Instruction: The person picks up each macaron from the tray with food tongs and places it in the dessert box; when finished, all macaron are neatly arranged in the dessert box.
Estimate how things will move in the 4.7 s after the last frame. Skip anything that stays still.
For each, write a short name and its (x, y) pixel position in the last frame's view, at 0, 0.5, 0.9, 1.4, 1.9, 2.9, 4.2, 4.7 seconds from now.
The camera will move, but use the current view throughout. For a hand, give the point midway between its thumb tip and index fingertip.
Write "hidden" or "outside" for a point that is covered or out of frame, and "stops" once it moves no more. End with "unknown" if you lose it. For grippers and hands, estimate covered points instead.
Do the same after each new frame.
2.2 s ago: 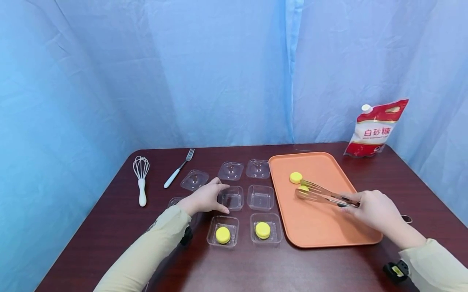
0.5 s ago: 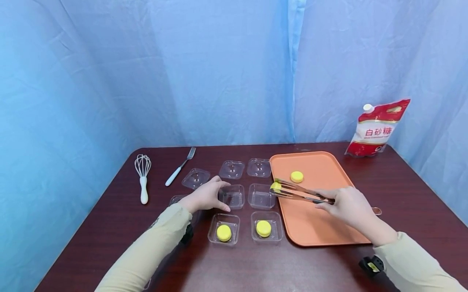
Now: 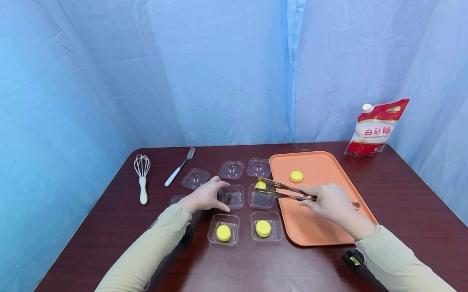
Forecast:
metal food tongs: (304, 195) (286, 190) (276, 193) (270, 194) (270, 194) (278, 196) (331, 187) (340, 186)
yellow macaron: (260, 187) (245, 186) (237, 190) (232, 192) (228, 195) (230, 198) stops
right hand: (300, 195) (283, 189) (275, 192) (268, 194) (269, 194) (276, 197) (325, 186) (334, 186)

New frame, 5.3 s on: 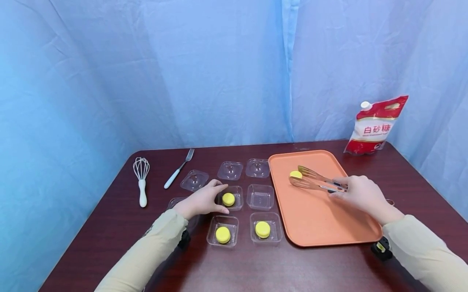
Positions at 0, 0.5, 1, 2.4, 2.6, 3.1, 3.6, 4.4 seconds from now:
metal food tongs: (339, 187) (337, 187) (338, 188) (338, 189) (338, 188) (338, 188) (338, 187) (325, 182)
yellow macaron: (295, 176) (295, 176) (295, 176) (295, 176) (295, 176) (295, 176) (293, 176) (277, 173)
left hand: (233, 197) (238, 187) (253, 187) (265, 197) stops
right hand: (333, 187) (332, 188) (333, 189) (334, 192) (333, 192) (331, 189) (332, 188) (321, 181)

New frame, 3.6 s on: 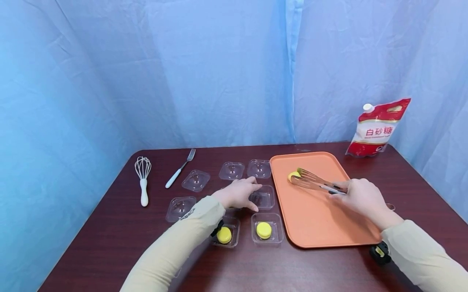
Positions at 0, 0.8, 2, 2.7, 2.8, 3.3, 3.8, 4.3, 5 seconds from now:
metal food tongs: (339, 189) (326, 183) (317, 180) (320, 179) (322, 180) (324, 184) (325, 188) (323, 195) (316, 197)
yellow macaron: (294, 177) (278, 174) (278, 173) (280, 173) (281, 172) (280, 173) (279, 179) (274, 186) (269, 191)
right hand: (334, 190) (323, 183) (313, 181) (316, 182) (317, 182) (319, 183) (319, 188) (316, 194) (309, 196)

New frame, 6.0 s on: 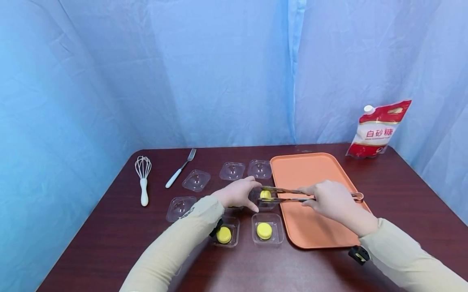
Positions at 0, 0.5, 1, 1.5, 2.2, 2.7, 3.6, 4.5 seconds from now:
metal food tongs: (308, 195) (307, 195) (315, 197) (329, 195) (363, 192) (389, 200) (393, 203) (393, 203)
left hand: (264, 197) (265, 198) (265, 197) (265, 197) (260, 188) (246, 186) (213, 198) (192, 215)
right hand: (302, 195) (300, 196) (308, 198) (320, 195) (353, 189) (378, 193) (388, 196) (391, 197)

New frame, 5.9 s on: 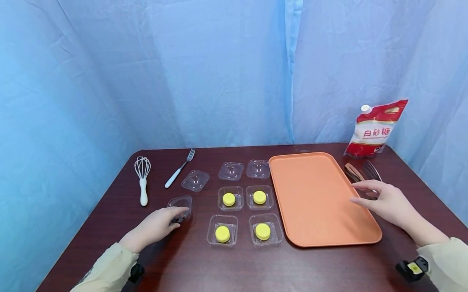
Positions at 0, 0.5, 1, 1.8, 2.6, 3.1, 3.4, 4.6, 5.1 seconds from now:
clear plastic box lid: (180, 208) (180, 206) (179, 206) (181, 199) (209, 194) (233, 194) (244, 193) (260, 206) (262, 219)
left hand: (188, 216) (189, 213) (184, 206) (185, 196) (210, 189) (232, 187) (240, 187) (254, 206) (258, 215)
right hand: (352, 191) (325, 197) (304, 198) (285, 200) (268, 201) (262, 199) (261, 197) (268, 207) (270, 216)

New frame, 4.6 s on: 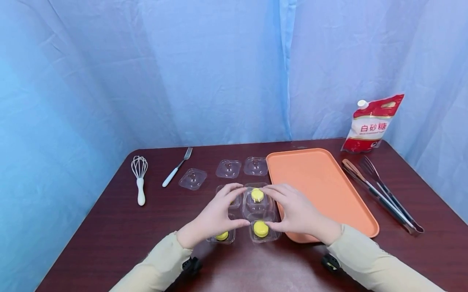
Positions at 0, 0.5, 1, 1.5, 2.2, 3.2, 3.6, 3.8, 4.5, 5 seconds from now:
clear plastic box lid: (258, 204) (260, 217) (261, 223) (262, 226) stops
left hand: (252, 204) (256, 213) (258, 219) (259, 224) (260, 225) (261, 227) (261, 228) (260, 225) (248, 212) (232, 202)
right hand: (266, 205) (268, 214) (267, 220) (270, 224) stops

